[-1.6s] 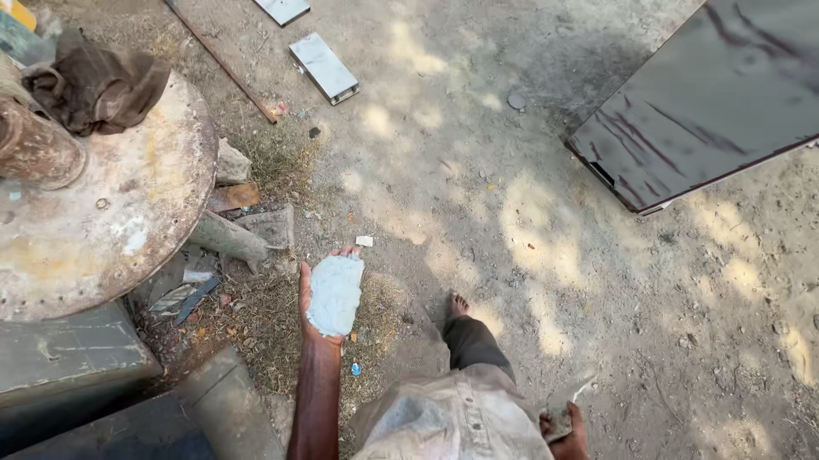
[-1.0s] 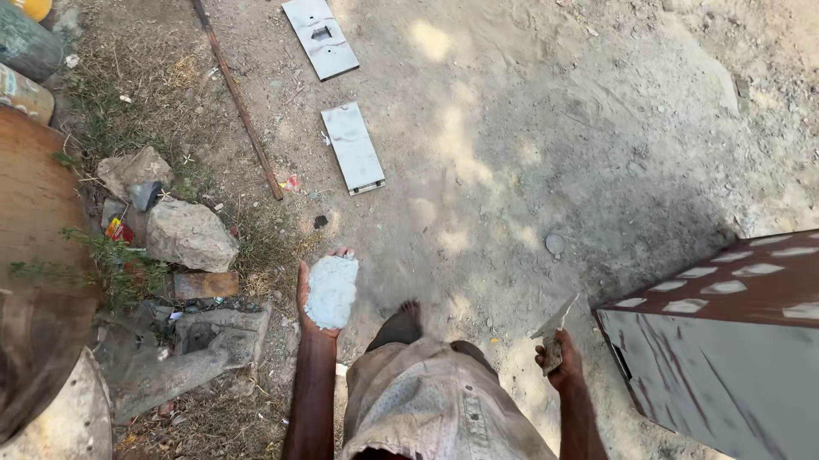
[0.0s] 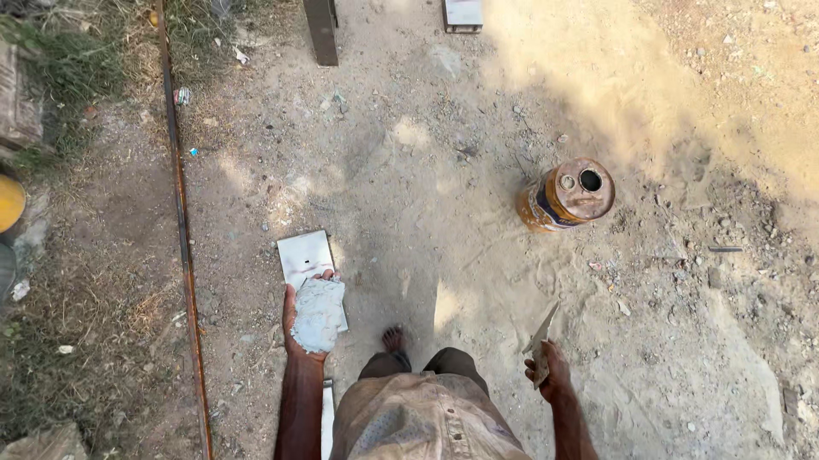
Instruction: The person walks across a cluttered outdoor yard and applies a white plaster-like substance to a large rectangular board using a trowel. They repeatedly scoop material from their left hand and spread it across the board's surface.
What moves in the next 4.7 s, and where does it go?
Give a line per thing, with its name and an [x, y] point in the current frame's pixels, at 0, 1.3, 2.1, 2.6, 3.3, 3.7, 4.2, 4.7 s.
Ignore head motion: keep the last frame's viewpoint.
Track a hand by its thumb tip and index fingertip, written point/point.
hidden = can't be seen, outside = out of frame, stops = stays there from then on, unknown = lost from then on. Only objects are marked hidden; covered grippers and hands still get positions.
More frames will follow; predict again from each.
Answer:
wide metal putty knife: [541, 345] outside [476, 445] [489, 430] outside outside outside outside
lump of pale grey putty: [317, 314] [300, 360] [277, 424] outside outside outside outside outside
left hand: [287, 292]/[318, 279] [276, 323]/[319, 318] [245, 401]/[283, 385] [242, 453]/[270, 426] outside outside outside outside
right hand: [545, 338]/[542, 333] outside [470, 434]/[463, 440] [483, 430]/[477, 433] outside outside outside outside

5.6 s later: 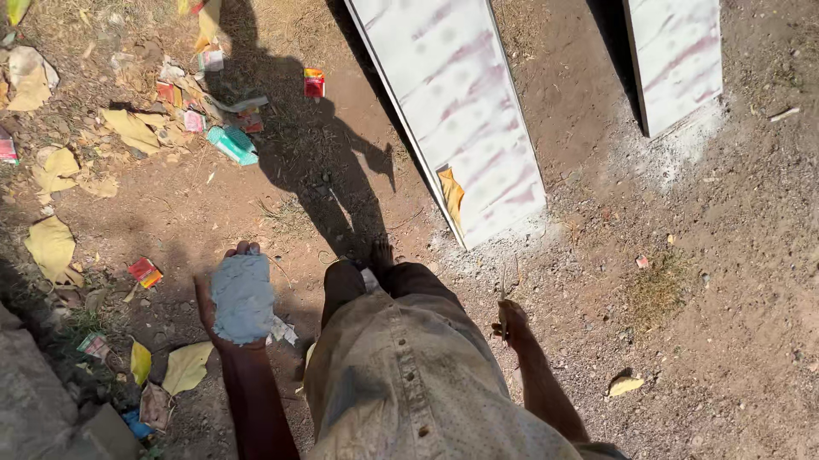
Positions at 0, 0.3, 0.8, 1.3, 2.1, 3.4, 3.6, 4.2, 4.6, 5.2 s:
wide metal putty knife: [503, 300] [517, 278] [431, 351] [463, 340] [439, 234] outside outside outside outside outside
lump of pale grey putty: [242, 299] [237, 202] [295, 108] [266, 119] [133, 77] outside outside outside outside outside
left hand: [196, 280]/[235, 252] [204, 154]/[253, 147] [283, 42]/[334, 57] [245, 65]/[295, 73] [77, 13]/[143, 8] outside outside outside outside outside
right hand: [498, 297]/[500, 299] [515, 281]/[525, 273] [432, 342]/[428, 343] [469, 333]/[460, 334] [438, 225]/[433, 230] outside outside outside outside outside

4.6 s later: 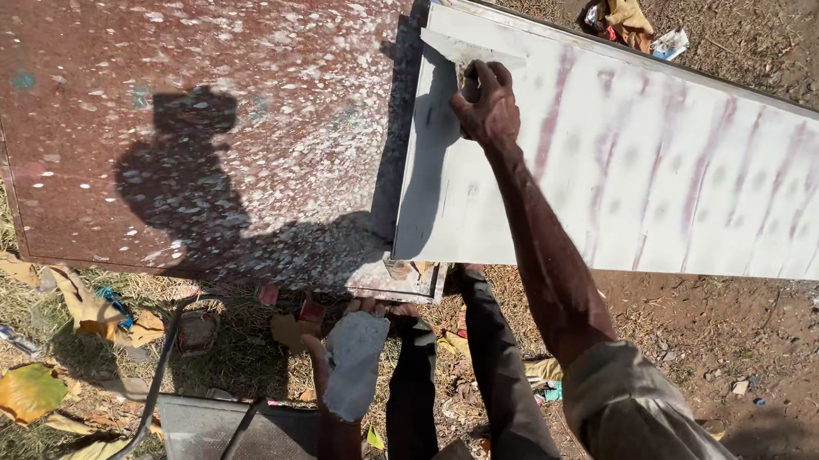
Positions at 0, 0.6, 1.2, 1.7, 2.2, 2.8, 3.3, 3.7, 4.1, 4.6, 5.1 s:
wide metal putty knife: [471, 61] [462, 55] [465, 54] [453, 169] [427, 252] [463, 304] [511, 229] [506, 80] [501, 80] [499, 144] [467, 250]
lump of pale grey putty: [353, 363] [374, 362] [366, 363] [352, 367] [334, 379] [388, 317] [382, 299] [381, 372] [402, 359] [393, 359] [359, 382]
left hand: [305, 342]/[357, 309] [330, 335]/[379, 313] [324, 334]/[373, 310] [309, 340]/[360, 313] [290, 352]/[342, 322] [355, 298]/[399, 264] [340, 266]/[392, 237] [344, 339]/[382, 319] [365, 326]/[403, 308] [354, 327]/[395, 305] [316, 355]/[360, 319]
right hand: [456, 96]/[476, 60] [450, 96]/[476, 59] [454, 93]/[476, 59] [437, 202]/[463, 172] [406, 285]/[429, 258] [458, 351]/[473, 304] [517, 266]/[515, 234] [490, 122]/[515, 86] [483, 120]/[509, 83] [484, 179]/[508, 149] [443, 280]/[471, 256]

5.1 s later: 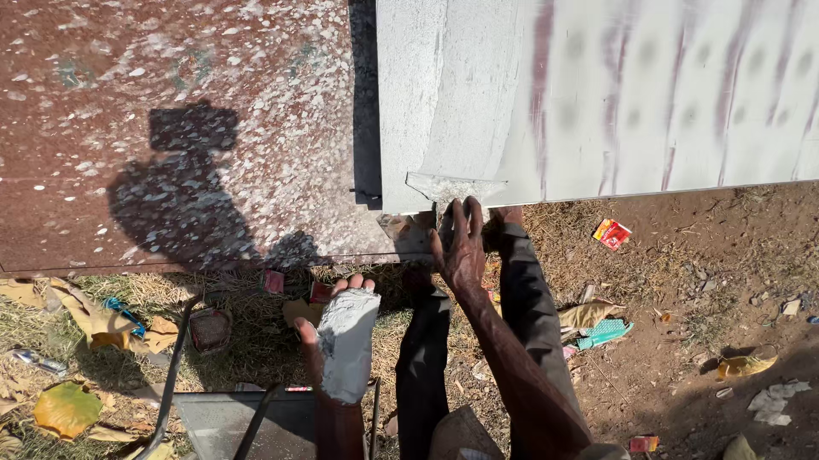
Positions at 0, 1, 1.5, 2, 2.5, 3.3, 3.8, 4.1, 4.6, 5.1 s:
wide metal putty knife: [454, 194] [528, 292] [553, 272] [509, 195] [536, 182] [501, 178] [524, 18] outside [507, 12] [505, 155]
lump of pale grey putty: [347, 344] [529, 269] [539, 247] [480, 180] [432, 177] [488, 121] [429, 254] [442, 295] [448, 285] [414, 304]
left hand: [294, 320]/[344, 280] [510, 215]/[564, 181] [436, 152]/[504, 107] [447, 127]/[506, 120] [368, 142]/[409, 107] [441, 49]/[506, 74] [405, 211]/[434, 203] [420, 252]/[442, 250] [425, 245]/[449, 241] [387, 263]/[418, 250]
right hand: [433, 231]/[460, 200] [561, 322]/[514, 288] [620, 272]/[547, 260] [538, 255]/[538, 192] [542, 229]/[540, 174] [525, 236]/[518, 183] [515, 74]/[533, 18] [500, 59]/[518, 1] [499, 67]/[519, 17] [487, 196]/[518, 160]

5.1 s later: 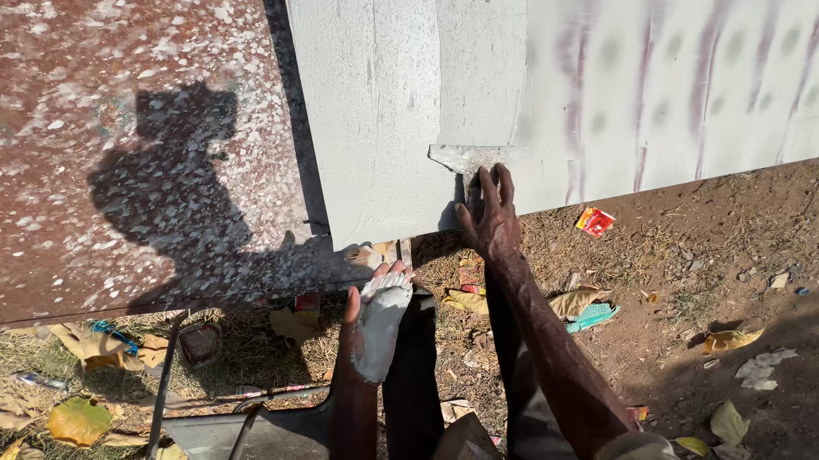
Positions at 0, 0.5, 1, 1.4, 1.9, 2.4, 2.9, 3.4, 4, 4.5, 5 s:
wide metal putty knife: [473, 165] [426, 247] [492, 327] [597, 117] outside [523, 25] [523, 178] [423, 257] [402, 252] [460, 185] outside
lump of pale grey putty: [380, 326] [344, 341] [467, 298] [595, 88] [457, 310] [463, 299] [420, 325] [374, 309] [329, 266] [333, 259] [373, 333]
left hand: [349, 288]/[386, 267] [309, 312]/[345, 278] [458, 254]/[488, 221] [425, 217]/[443, 210] [445, 278]/[463, 273] [449, 278]/[461, 253] [406, 298]/[424, 280] [353, 276]/[374, 265] [240, 259]/[296, 197] [269, 240]/[311, 190] [328, 316]/[360, 279]
right hand: [457, 207]/[487, 169] [407, 287]/[430, 251] [533, 337]/[483, 324] [609, 173]/[588, 128] [521, 58]/outside [518, 81]/[538, 26] [499, 220]/[530, 186] [425, 303]/[441, 256] [435, 301]/[410, 248] [482, 208]/[446, 199] outside

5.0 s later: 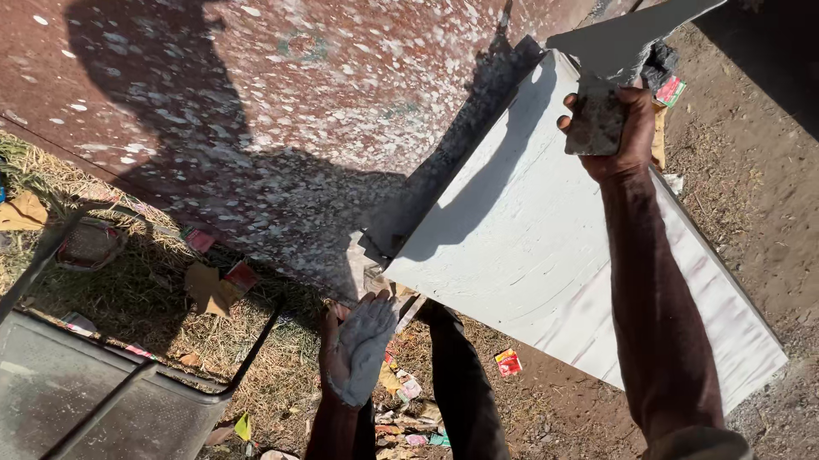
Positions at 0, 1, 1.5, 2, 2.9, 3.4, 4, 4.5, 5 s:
wide metal putty knife: [612, 66] [469, 305] [417, 335] [436, 383] [473, 275] [523, 233] [545, 83] [549, 69] [532, 120]
lump of pale grey putty: [363, 350] [343, 340] [375, 325] [434, 382] [457, 255] [415, 253] [365, 388] [376, 384] [370, 386]
left hand: [328, 310]/[374, 291] [322, 319]/[347, 288] [325, 288]/[378, 253] [451, 327]/[493, 282] [426, 208]/[477, 207] [375, 207]/[437, 190] [337, 345]/[379, 327] [350, 341]/[391, 324] [347, 344]/[384, 329]
right hand: [624, 84]/[597, 68] [495, 350]/[478, 321] [428, 382]/[427, 349] [488, 392]/[444, 406] [481, 339]/[501, 281] [512, 269]/[529, 235] [509, 119]/[546, 91] [514, 113]/[554, 84] [507, 152]/[535, 127]

